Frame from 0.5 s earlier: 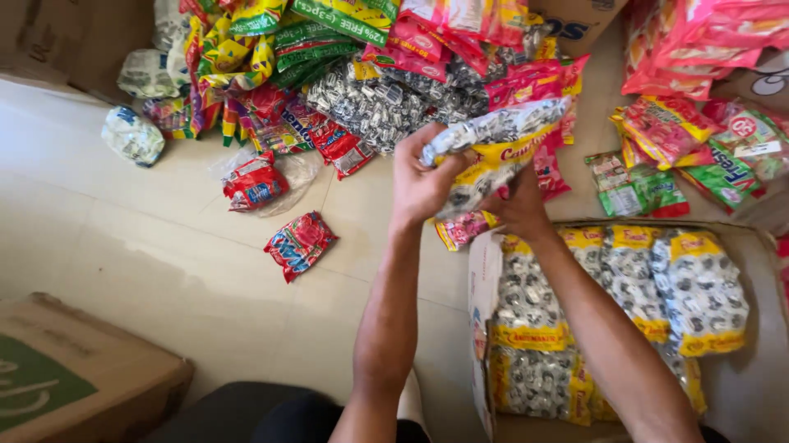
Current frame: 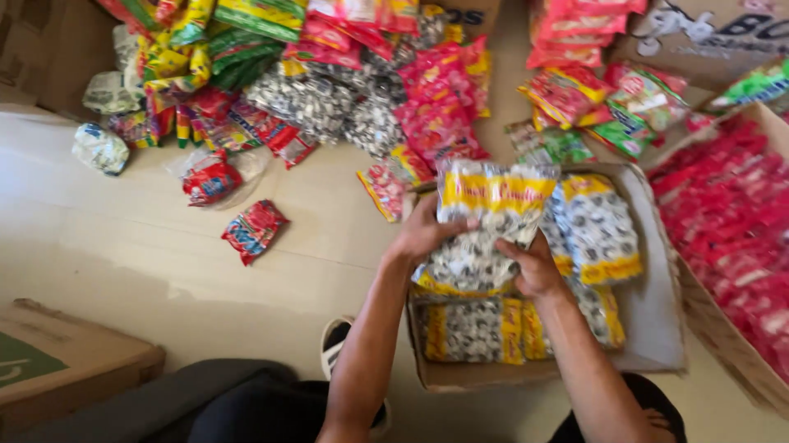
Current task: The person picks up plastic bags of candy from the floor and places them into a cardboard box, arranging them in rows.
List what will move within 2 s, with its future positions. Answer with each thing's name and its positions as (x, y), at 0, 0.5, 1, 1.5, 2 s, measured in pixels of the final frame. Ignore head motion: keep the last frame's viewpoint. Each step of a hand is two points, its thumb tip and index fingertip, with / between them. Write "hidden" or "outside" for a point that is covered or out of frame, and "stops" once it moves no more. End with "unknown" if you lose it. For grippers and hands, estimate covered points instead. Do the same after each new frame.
yellow-edged bag of black-and-white candies: (483, 230) (515, 335) (499, 322) (505, 286) (502, 208)
left hand: (474, 224)/(473, 198) (505, 329)/(502, 305) (483, 313)/(484, 302) (484, 273)/(479, 261) (503, 202)/(499, 174)
right hand: (501, 246)/(502, 210) (529, 316)/(523, 302) (517, 312)/(513, 299) (528, 268)/(528, 254) (506, 215)/(515, 190)

